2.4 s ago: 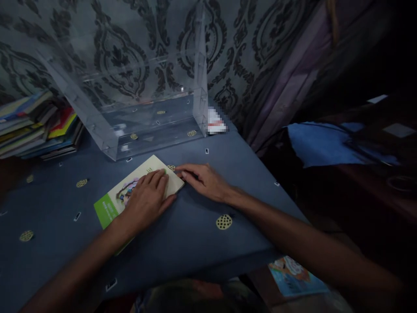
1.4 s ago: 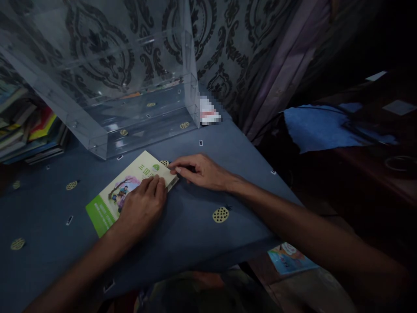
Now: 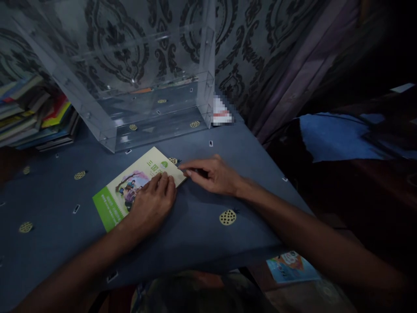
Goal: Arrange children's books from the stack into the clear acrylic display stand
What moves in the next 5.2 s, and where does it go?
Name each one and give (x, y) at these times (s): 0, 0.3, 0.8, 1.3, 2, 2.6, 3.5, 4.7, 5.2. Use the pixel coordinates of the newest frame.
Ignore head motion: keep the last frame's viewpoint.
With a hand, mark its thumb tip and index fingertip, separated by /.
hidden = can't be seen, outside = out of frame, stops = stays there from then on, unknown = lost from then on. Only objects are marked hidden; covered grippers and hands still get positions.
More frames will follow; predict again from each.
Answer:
cream and green children's book: (135, 190) (136, 190) (141, 194) (162, 193) (161, 193) stops
left hand: (171, 188)/(173, 179) (174, 186)/(173, 181) (151, 161)/(152, 155) (143, 164)/(144, 163) (164, 160)/(172, 153) (170, 158)/(182, 150) (170, 159)/(180, 151) (155, 161)/(165, 154) (168, 159)/(179, 153)
right hand: (187, 171)/(176, 169) (186, 175)/(175, 173) (182, 178)/(177, 182) (185, 154)/(175, 157) (186, 158)/(174, 156) (192, 158)/(173, 154) (191, 163)/(172, 162) (194, 170)/(174, 169) (194, 170)/(174, 169)

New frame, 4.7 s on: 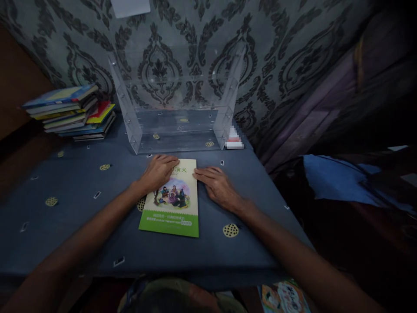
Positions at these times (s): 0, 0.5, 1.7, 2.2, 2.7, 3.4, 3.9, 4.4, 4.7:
cream and green children's book: (172, 194) (172, 194) (172, 192) (171, 193) (171, 193) (170, 182) stops
left hand: (173, 167)/(181, 163) (184, 168)/(194, 164) (185, 183)/(198, 181) (184, 196)/(200, 194) (179, 213)/(199, 213) (181, 202)/(199, 200) (181, 204)/(198, 203) (180, 215)/(195, 210) (181, 226)/(194, 213)
right hand: (205, 182)/(188, 177) (205, 182)/(188, 177) (204, 194)/(189, 192) (206, 209)/(188, 206) (204, 236)/(187, 227) (198, 216)/(189, 213) (200, 219)/(189, 214) (202, 223)/(190, 216) (200, 227)/(188, 213)

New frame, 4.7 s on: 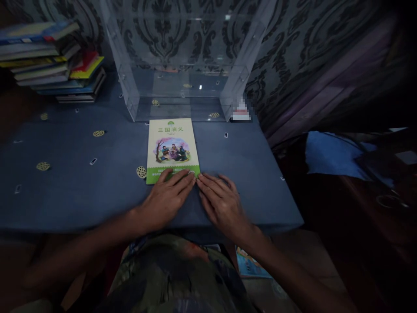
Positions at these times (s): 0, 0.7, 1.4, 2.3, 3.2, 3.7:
left hand: (183, 192)/(196, 180) (151, 200)/(169, 186) (141, 207)/(158, 186) (139, 201)/(157, 188) (144, 189)/(159, 182) (156, 148)/(154, 137)
right hand: (202, 192)/(191, 180) (198, 193)/(187, 183) (168, 194)/(146, 186) (150, 143)/(144, 134) (174, 158)/(173, 144) (179, 163)/(182, 144)

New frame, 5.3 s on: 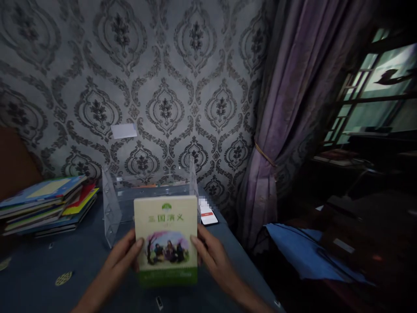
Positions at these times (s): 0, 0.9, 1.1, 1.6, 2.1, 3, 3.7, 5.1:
cream and green children's book: (167, 242) (175, 133) (176, 137) (174, 145) stops
left hand: (147, 241)/(152, 231) (160, 135)/(160, 136) (161, 138)/(163, 137) (161, 145)/(164, 144) (163, 142)/(163, 150) unknown
right hand: (191, 233)/(180, 226) (190, 135)/(187, 132) (189, 136)/(187, 134) (187, 142)/(185, 143) (189, 142)/(188, 145) (190, 142)/(187, 146) (199, 146)/(195, 145) (168, 277)/(161, 273)

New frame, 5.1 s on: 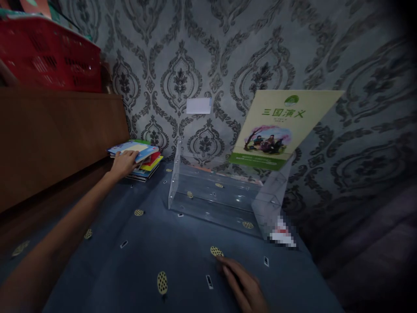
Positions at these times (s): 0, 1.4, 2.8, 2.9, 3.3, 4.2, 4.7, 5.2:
blue children's book with wave cover: (134, 150) (120, 210) (142, 218) (140, 216) (135, 213) (188, 253) (202, 246) (194, 254)
left hand: (136, 162)/(139, 154) (109, 226)/(123, 213) (133, 214)/(129, 222) (132, 211)/(128, 220) (130, 202)/(127, 213) (182, 245)/(168, 261) (194, 221)/(194, 240) unknown
right hand: (224, 271)/(214, 260) (221, 269)/(212, 262) (221, 273)/(212, 267) (221, 273)/(211, 267) (221, 273)/(212, 268) (206, 264)/(206, 242) (219, 267)/(214, 267) (222, 263)/(218, 274)

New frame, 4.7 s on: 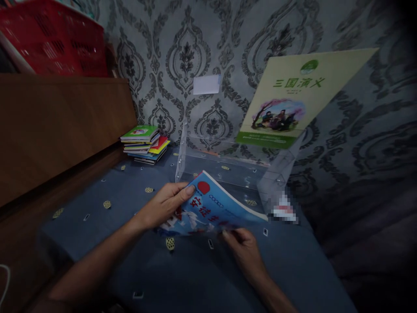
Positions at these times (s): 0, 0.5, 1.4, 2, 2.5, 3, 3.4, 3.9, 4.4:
blue children's book with wave cover: (205, 211) (199, 220) (205, 240) (205, 244) stops
right hand: (220, 229)/(217, 233) (223, 226)/(219, 237) (226, 234)/(228, 239) (206, 221)/(199, 211) (219, 220)/(217, 208) stops

